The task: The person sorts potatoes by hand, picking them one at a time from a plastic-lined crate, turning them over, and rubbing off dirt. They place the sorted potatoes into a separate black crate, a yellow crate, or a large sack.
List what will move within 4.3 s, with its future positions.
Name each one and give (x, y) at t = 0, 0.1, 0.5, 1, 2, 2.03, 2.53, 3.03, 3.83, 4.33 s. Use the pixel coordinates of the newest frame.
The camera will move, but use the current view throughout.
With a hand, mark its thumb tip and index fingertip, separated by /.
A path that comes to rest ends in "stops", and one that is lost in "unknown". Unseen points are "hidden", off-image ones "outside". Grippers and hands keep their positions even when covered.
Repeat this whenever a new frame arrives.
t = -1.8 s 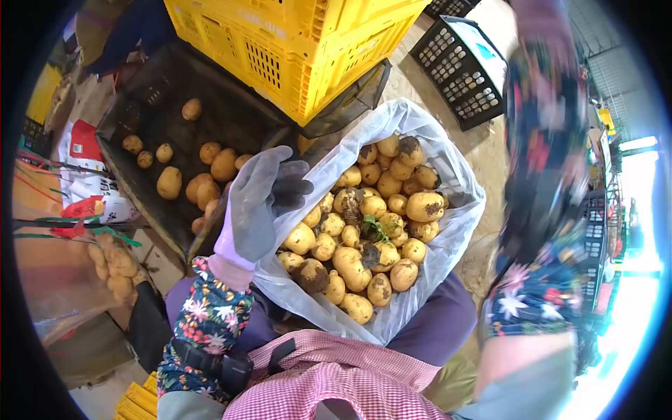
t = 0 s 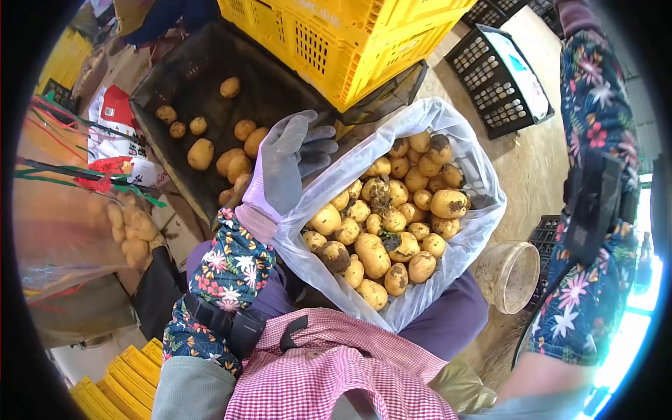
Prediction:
large yellow potato with a dirt mark: (326, 219) (326, 219) (319, 222) (390, 245) (375, 226) (373, 224) (397, 237) (402, 247) hidden hidden

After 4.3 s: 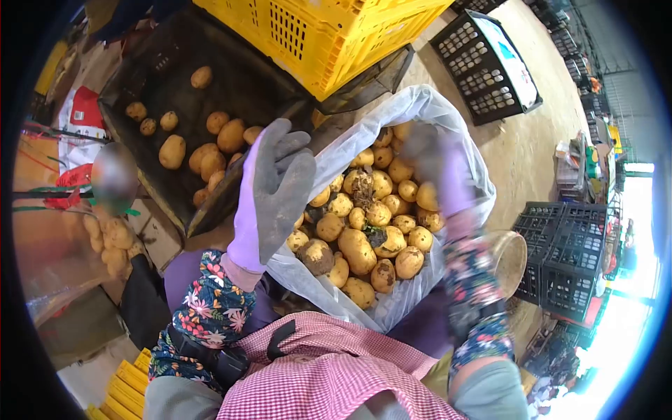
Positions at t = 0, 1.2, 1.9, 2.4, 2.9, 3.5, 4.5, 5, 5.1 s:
pale yellow potato: (319, 195) (397, 237) hidden hidden hidden hidden hidden hidden hidden
round yellow potato: (330, 227) (330, 227) (330, 227) (330, 227) (325, 227) (380, 239) hidden hidden hidden
oval yellow potato: (362, 157) (362, 157) (362, 157) (362, 157) (362, 157) (362, 157) (362, 157) (380, 177) (385, 182)
left hand: (302, 161)/(285, 123) (410, 255)/(404, 213) unknown
right hand: (417, 148)/(421, 139) (425, 220)/(389, 244) unknown

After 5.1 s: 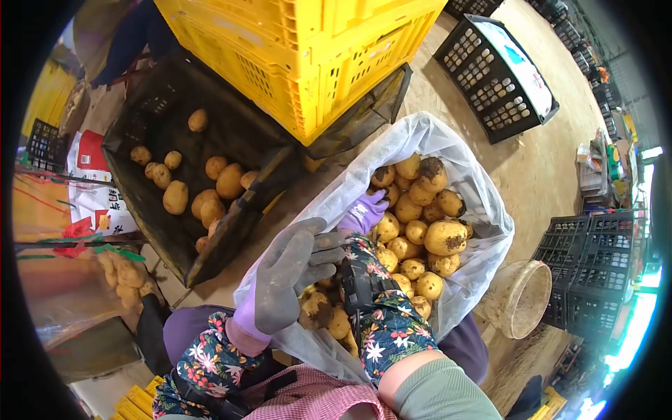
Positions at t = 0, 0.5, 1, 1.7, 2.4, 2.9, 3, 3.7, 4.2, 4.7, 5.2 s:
oval yellow potato: (381, 242) (411, 305) (378, 325) (373, 329) (453, 304) hidden hidden hidden hidden hidden hidden
large oval potato with mud patches: (445, 237) (445, 237) (445, 237) (445, 237) (445, 237) (445, 237) (445, 237) (439, 284) (351, 324) (368, 310) (372, 326)
left hand: (299, 233)/(319, 224) (374, 319)/(365, 261) (379, 345)/(372, 283) (371, 350)/(363, 288) (338, 296)/(384, 293) unknown
right hand: (360, 195)/(372, 190) (454, 273)/(398, 271) (391, 309)/(407, 275) (435, 303)/(424, 283) (442, 294)/(458, 231) unknown

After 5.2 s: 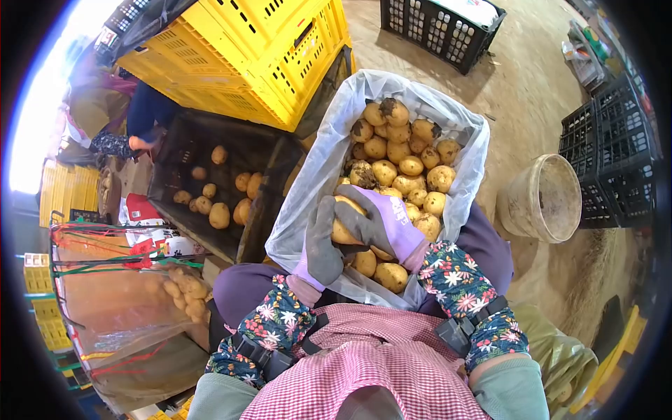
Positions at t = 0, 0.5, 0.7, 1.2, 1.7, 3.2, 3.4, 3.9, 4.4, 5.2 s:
smooth yellow potato: (412, 166) (412, 166) (412, 166) (412, 166) (412, 166) (412, 166) (412, 166) (377, 165) (352, 214) (346, 206)
left hand: (324, 204)/(348, 200) (338, 220)/(341, 193) (345, 215)/(336, 187) (331, 214)/(344, 200) (322, 212)/(344, 204) unknown
right hand: (339, 214)/(342, 194) (356, 191)/(348, 180) (369, 181)/(361, 197) (367, 186)/(358, 184) (368, 187)/(358, 179) unknown

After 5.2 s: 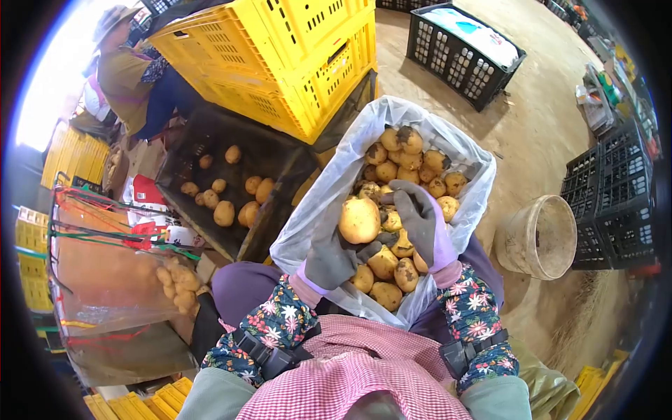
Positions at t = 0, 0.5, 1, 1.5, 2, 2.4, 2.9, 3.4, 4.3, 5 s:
smooth yellow potato: (359, 220) (175, 5) hidden hidden hidden hidden hidden hidden hidden hidden
mud-capped potato: (410, 140) (410, 140) (409, 140) (360, 220) (363, 245) (364, 256) (361, 232) (358, 227) (346, 241) (348, 231)
left hand: (339, 209)/(362, 205) (180, 10)/outside (307, 182)/(312, 179) (370, 248)/(361, 200) (373, 268)/(354, 219) (378, 278)/(365, 236) (374, 258)/(362, 208) (343, 211)/(368, 217) (332, 216)/(365, 226) (338, 224)/(344, 212)
right hand: (394, 202)/(393, 184) (407, 192)/(400, 192) (408, 149)/(425, 133) (357, 232)/(362, 199) (364, 223)/(368, 231) (368, 225)/(369, 235) (391, 198)/(386, 207) (517, 199)/(513, 183) (364, 227)/(357, 217) (354, 232)/(352, 213)

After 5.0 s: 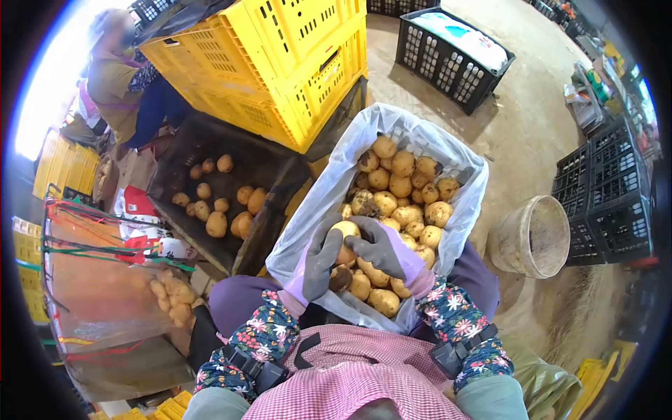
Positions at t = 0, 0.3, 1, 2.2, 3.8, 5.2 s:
mud-capped potato: (344, 241) (285, 202) hidden hidden hidden hidden
oval yellow potato: (384, 147) (384, 147) (386, 184) (373, 228) hidden hidden
plump yellow potato: (403, 163) (403, 163) (403, 163) (403, 163) (403, 163) (351, 252)
left hand: (334, 235)/(340, 222) (271, 188)/(288, 187) (292, 193)/(296, 177) (351, 231)/(362, 209) unknown
right hand: (350, 242)/(348, 223) (385, 191)/(388, 178) (404, 166)/(374, 190) (371, 255)/(378, 207) unknown

